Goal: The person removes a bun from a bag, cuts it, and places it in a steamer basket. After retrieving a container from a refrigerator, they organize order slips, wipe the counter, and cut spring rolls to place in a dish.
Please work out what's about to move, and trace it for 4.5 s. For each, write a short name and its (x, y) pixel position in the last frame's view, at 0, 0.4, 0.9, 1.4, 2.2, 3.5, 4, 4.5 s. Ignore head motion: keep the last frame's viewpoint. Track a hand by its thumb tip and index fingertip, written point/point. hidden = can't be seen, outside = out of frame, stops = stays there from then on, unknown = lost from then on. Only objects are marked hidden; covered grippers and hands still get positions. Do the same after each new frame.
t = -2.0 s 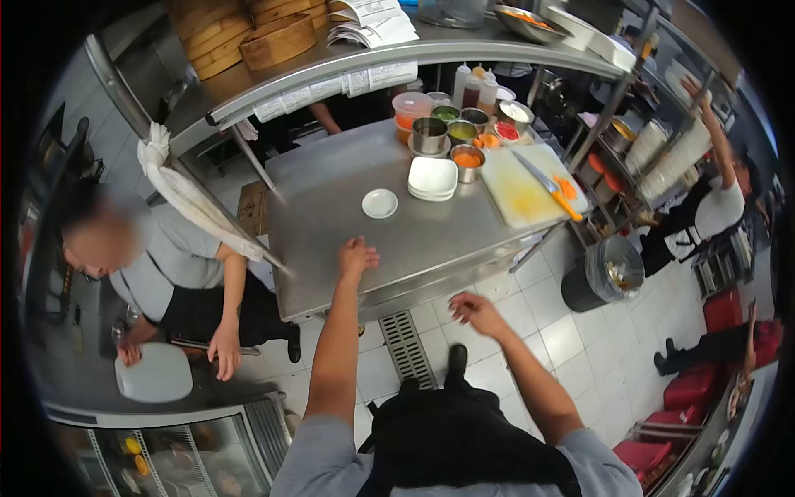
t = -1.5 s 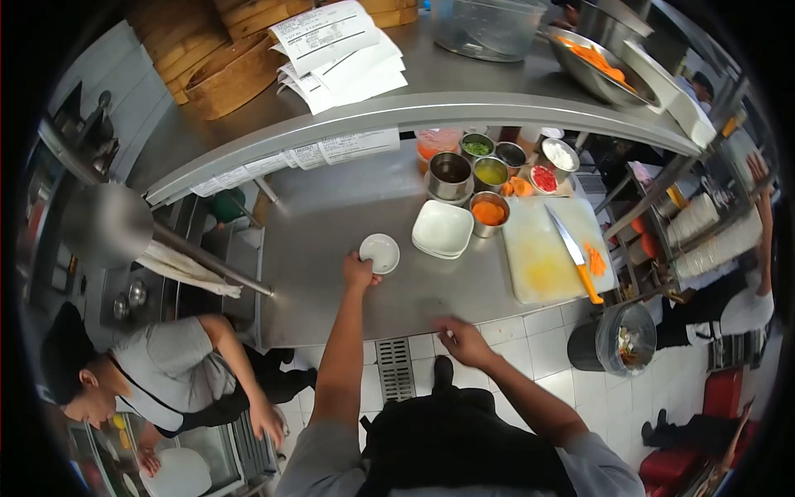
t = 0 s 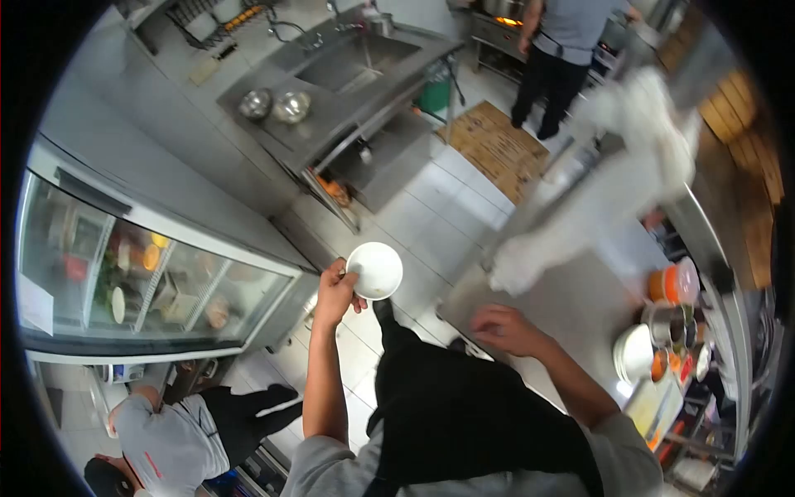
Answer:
small round white dish: (374, 271) (210, 28) hidden hidden hidden hidden hidden hidden
left hand: (353, 268)/(356, 270) (201, 40)/(204, 38) (218, 13)/(213, 14) outside (537, 175)/(519, 89) (566, 176)/(544, 192) (500, 138)/(479, 122) (514, 144)/(498, 133)
right hand: (480, 332)/(481, 326) (519, 323)/(520, 318) (489, 359)/(499, 368) (597, 321)/(609, 323) (560, 356)/(584, 355) (593, 432)/(596, 430) (669, 361)/(682, 372) (675, 381)/(673, 384)

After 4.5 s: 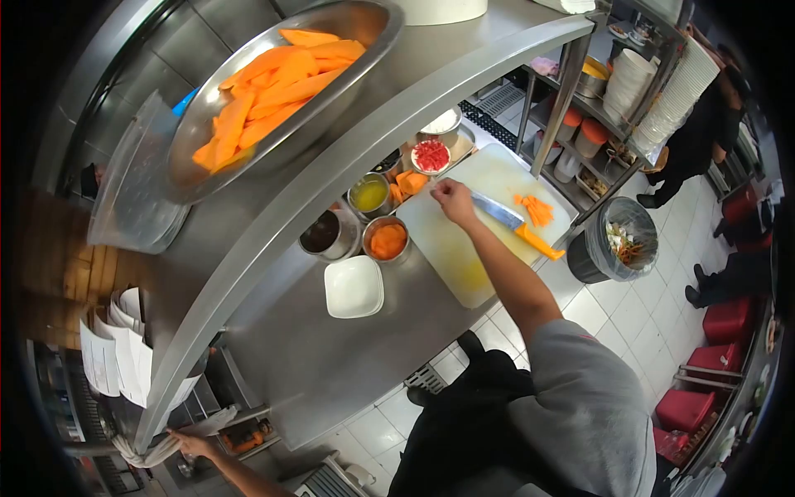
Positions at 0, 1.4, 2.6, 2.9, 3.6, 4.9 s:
left hand: (170, 429)/(172, 421) (270, 440)/(281, 447) (138, 342)/(144, 345) (142, 323)/(145, 326) (130, 281)/(127, 278) (140, 295)/(136, 277)
right hand: (433, 187)/(439, 189) (261, 425)/(256, 413) (250, 411)/(252, 409) (255, 411)/(259, 410) (286, 443)/(294, 441) (199, 436)/(197, 430)

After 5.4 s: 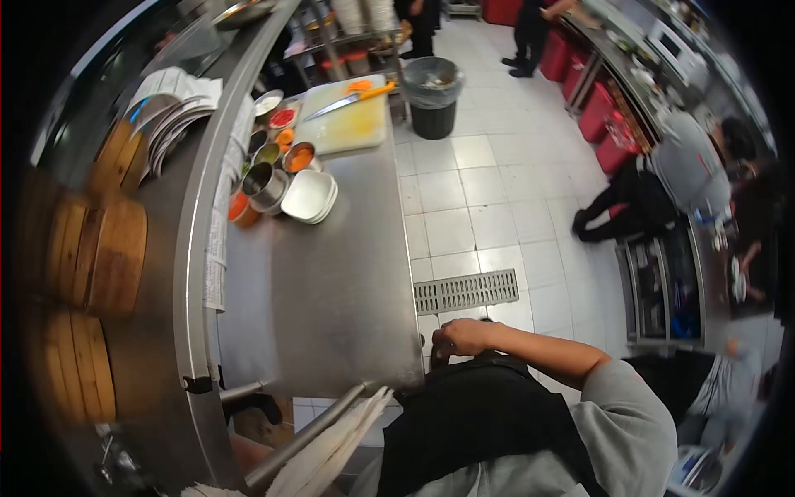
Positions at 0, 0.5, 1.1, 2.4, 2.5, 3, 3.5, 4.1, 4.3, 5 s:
blue-gray wiping cloth: hidden hidden hidden (257, 264) (264, 260) (325, 353) (248, 369) (274, 268) (369, 365) (368, 255)
left hand: (173, 440)/(158, 431) outside/(211, 478) (313, 458)/(305, 461) (284, 439)/(291, 446) (284, 440)/(291, 450) (280, 434)/(279, 454) (276, 437)/(281, 455) (282, 438)/(286, 449) (278, 435)/(279, 449) (279, 452)/(283, 464)
right hand: (440, 354)/(435, 342) (442, 283)/(430, 279) (257, 230)/(237, 211) (257, 275)/(244, 260) (262, 273)/(250, 257) (338, 335)/(320, 355) (255, 360)/(249, 366) (279, 266)/(267, 264) (396, 351)/(380, 364) (375, 245)/(356, 248)

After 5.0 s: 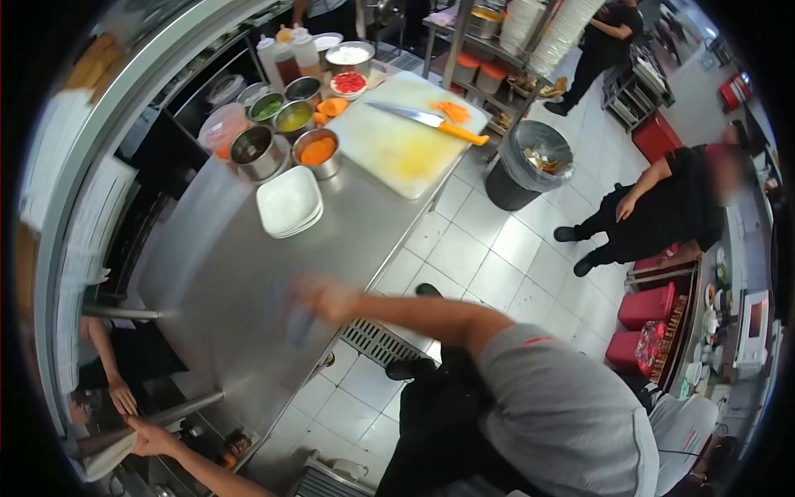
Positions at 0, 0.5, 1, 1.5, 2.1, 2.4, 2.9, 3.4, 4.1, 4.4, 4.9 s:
blue-gray wiping cloth: (296, 312) (445, 181) (394, 158) (459, 212) (425, 170) (393, 185) (304, 257) (308, 269) stops
chef's knife with orange handle: (430, 121) (430, 121) (430, 121) (422, 122) (403, 158) (450, 191) (430, 131) (427, 131) stops
small bunch of white order slips: (91, 228) (91, 228) (91, 228) (91, 228) (91, 228) (91, 228) (91, 228) (91, 228) (114, 219) (132, 203) (166, 425)
left hand: (126, 409)/(126, 413) (365, 306)/(356, 301) (393, 136)/(381, 131) (459, 206)/(461, 198) (438, 163)/(426, 161) (390, 175)/(389, 180) (296, 265)/(281, 277) (679, 396)/(716, 328) unknown
right hand: (313, 304)/(294, 293) (442, 194)/(444, 183) (459, 144)/(450, 119) (462, 141)/(456, 126) (462, 208)/(457, 196) (498, 212)/(488, 200) (476, 148)/(465, 135) (317, 157)/(293, 133) (118, 212)/(124, 177) (143, 199)/(150, 173) (159, 306)/(138, 242)

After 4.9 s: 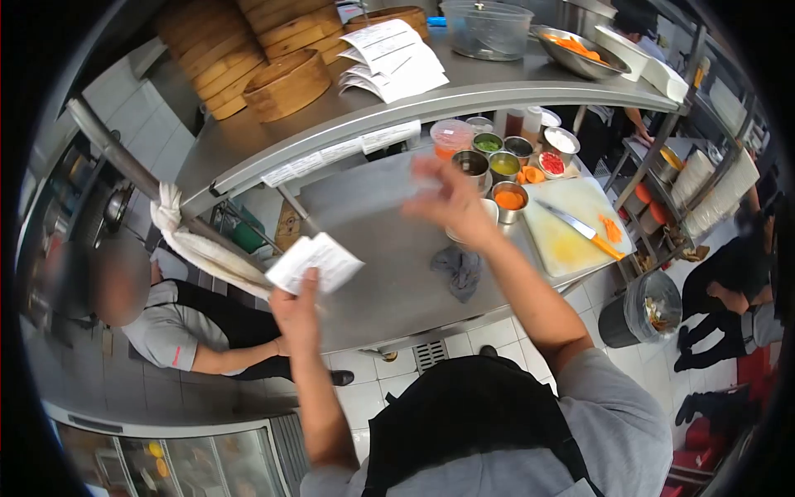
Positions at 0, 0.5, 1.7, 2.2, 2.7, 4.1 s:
small bunch of white order slips: (316, 266) (275, 191) (309, 188) (278, 191) (275, 180) (275, 180)
fanned bunch of white order slips: (317, 159) (362, 152) (421, 142) (427, 141) (422, 141) (372, 244)
left hand: (311, 266)/(305, 252) (274, 192)/(274, 179) (306, 186)/(303, 176) (265, 173)/(259, 167) (376, 158)/(373, 144) (371, 256)/(376, 238)
right hand: (409, 203)/(416, 164) (371, 148)/(368, 137) (439, 133)/(435, 119) (446, 139)/(440, 121) (445, 137)/(433, 122) outside

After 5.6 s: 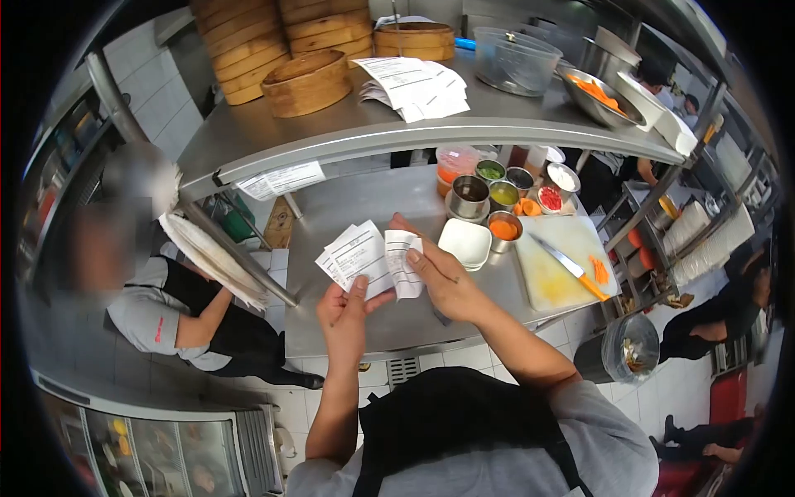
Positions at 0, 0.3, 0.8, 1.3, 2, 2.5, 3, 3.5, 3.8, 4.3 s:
fanned bunch of white order slips: (368, 261) (380, 278) (390, 271) (396, 270) (397, 272) (396, 274) (386, 284) (382, 290) (385, 291) (389, 293)
left hand: (360, 273)/(368, 262) (387, 285)/(390, 276) (375, 282)/(386, 271) (364, 282)/(383, 277) (372, 287)/(387, 280) (368, 291)/(385, 279) (350, 308)/(366, 283) (340, 313)/(357, 288) unknown
right hand: (412, 250)/(399, 225) (402, 266)/(394, 236) (406, 265)/(403, 263) (422, 259)/(414, 254) (421, 262)/(411, 259) (422, 264)/(415, 259) (416, 276)/(411, 270) (420, 281)/(416, 273) (424, 283)/(420, 276) (428, 284)/(424, 277)

